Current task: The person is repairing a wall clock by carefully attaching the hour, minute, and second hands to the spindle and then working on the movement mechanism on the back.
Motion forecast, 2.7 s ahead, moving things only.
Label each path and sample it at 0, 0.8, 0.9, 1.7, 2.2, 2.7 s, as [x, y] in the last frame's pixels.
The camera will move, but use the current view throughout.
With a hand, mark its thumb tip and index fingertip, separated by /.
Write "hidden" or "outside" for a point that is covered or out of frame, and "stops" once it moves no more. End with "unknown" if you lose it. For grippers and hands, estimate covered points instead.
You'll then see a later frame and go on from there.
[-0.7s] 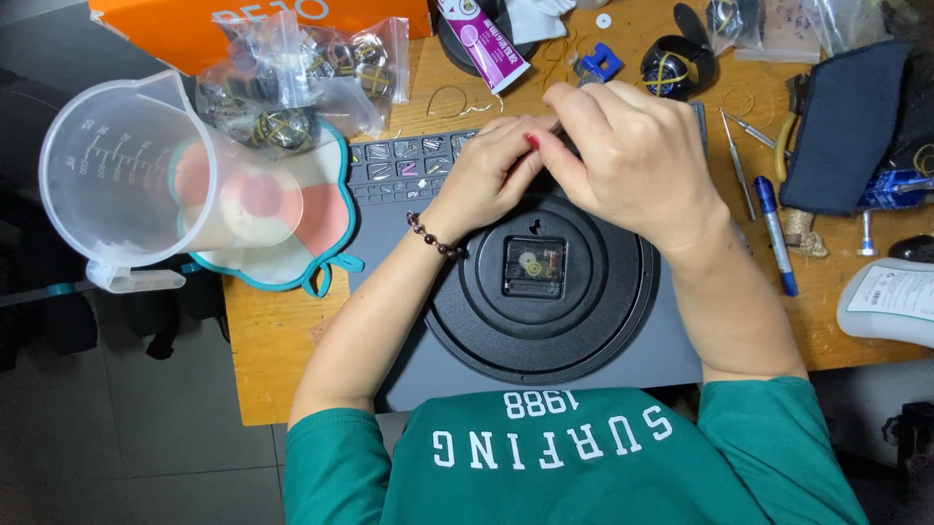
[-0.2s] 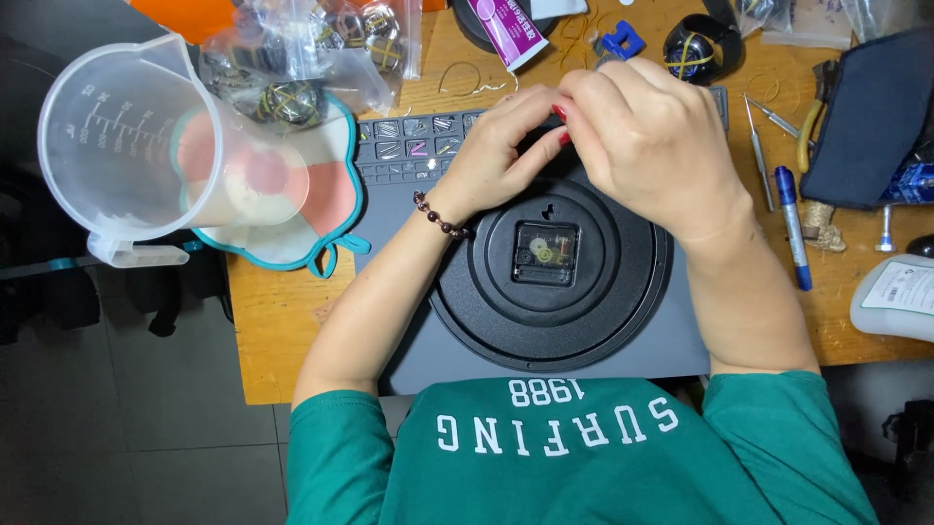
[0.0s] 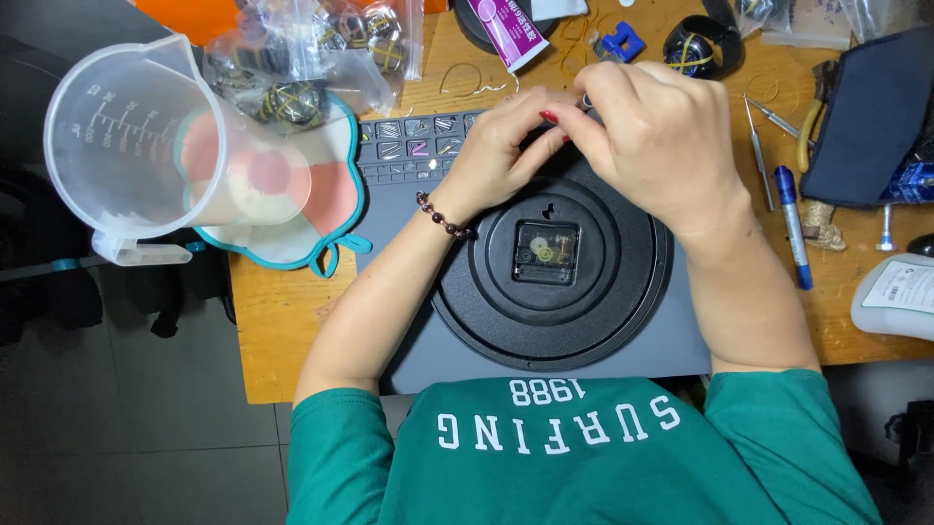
small dark screwdriver: [585, 104] [585, 116] [586, 116] [595, 110] [591, 105] [574, 135]
left hand: [565, 134]/[574, 111] [566, 132]/[581, 104] [569, 133]/[574, 116] [450, 278]/[418, 239] [474, 326]/[441, 276] [584, 349]/[544, 285]
right hand: [552, 105]/[588, 88] [571, 97]/[587, 85] [567, 94]/[589, 99] [581, 88]/[588, 61] [566, 101]/[600, 76] [584, 98]/[586, 74]

